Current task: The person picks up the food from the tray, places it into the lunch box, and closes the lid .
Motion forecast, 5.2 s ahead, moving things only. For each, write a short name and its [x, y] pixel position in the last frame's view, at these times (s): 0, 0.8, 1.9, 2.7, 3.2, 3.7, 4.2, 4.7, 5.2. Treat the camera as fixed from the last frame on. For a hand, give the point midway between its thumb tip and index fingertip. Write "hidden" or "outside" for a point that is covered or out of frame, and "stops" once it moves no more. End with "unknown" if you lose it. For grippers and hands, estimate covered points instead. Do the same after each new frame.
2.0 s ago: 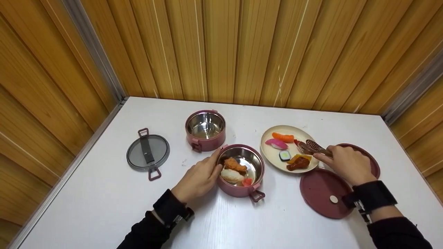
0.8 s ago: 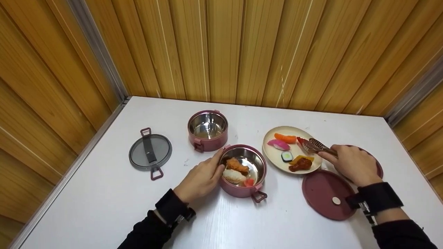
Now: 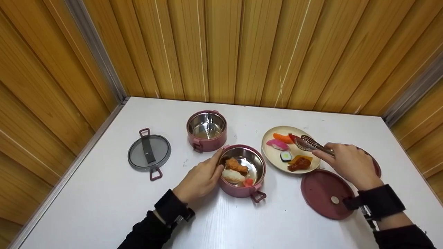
metal perforated tongs: [316, 147] [300, 147] [266, 160] [260, 161] stops
dark red sushi piece: [294, 139] [275, 138] [244, 156] [244, 157] [244, 158] [243, 157] [241, 159] [243, 161] [246, 165]
right hand: [321, 152] [305, 155] [275, 167] [270, 169] [267, 171] [269, 169] [265, 171] [267, 171] [269, 168]

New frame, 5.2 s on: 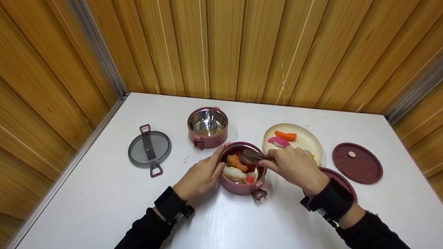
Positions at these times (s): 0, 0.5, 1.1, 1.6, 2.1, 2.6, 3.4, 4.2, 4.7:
metal perforated tongs: [260, 158] [284, 142] [298, 141] [308, 144] [315, 146] [313, 141] [304, 141] [296, 144] [295, 144]
right hand: [270, 166] [288, 151] [305, 152] [314, 154] [321, 155] [319, 151] [310, 151] [305, 152] [302, 151]

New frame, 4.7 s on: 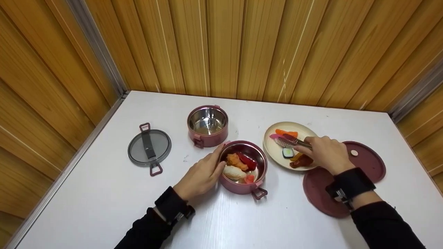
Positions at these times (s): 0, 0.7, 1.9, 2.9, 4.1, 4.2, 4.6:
metal perforated tongs: [296, 142] [300, 141] [271, 163] [264, 163] [267, 161] [270, 160] [283, 150]
pink and white sushi piece: [278, 138] [280, 135] [249, 163] [248, 168] stops
right hand: [304, 150] [307, 150] [285, 172] [277, 171] [280, 170] [282, 168] [291, 160]

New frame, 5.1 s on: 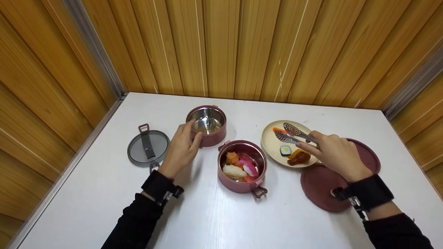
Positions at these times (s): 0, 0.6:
left hand: [202, 128] [191, 120]

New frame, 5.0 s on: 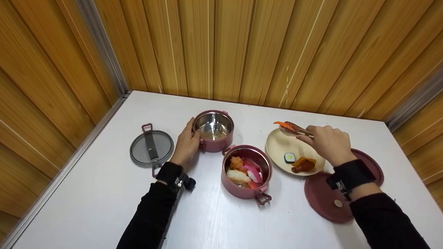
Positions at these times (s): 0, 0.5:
metal perforated tongs: [302, 132] [266, 120]
orange salmon sushi piece: [284, 126] [249, 115]
right hand: [307, 140] [273, 128]

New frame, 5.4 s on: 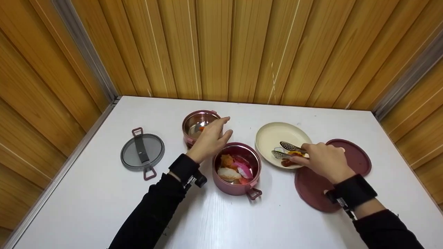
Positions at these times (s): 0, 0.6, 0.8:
left hand: [235, 126] [252, 137] [254, 140]

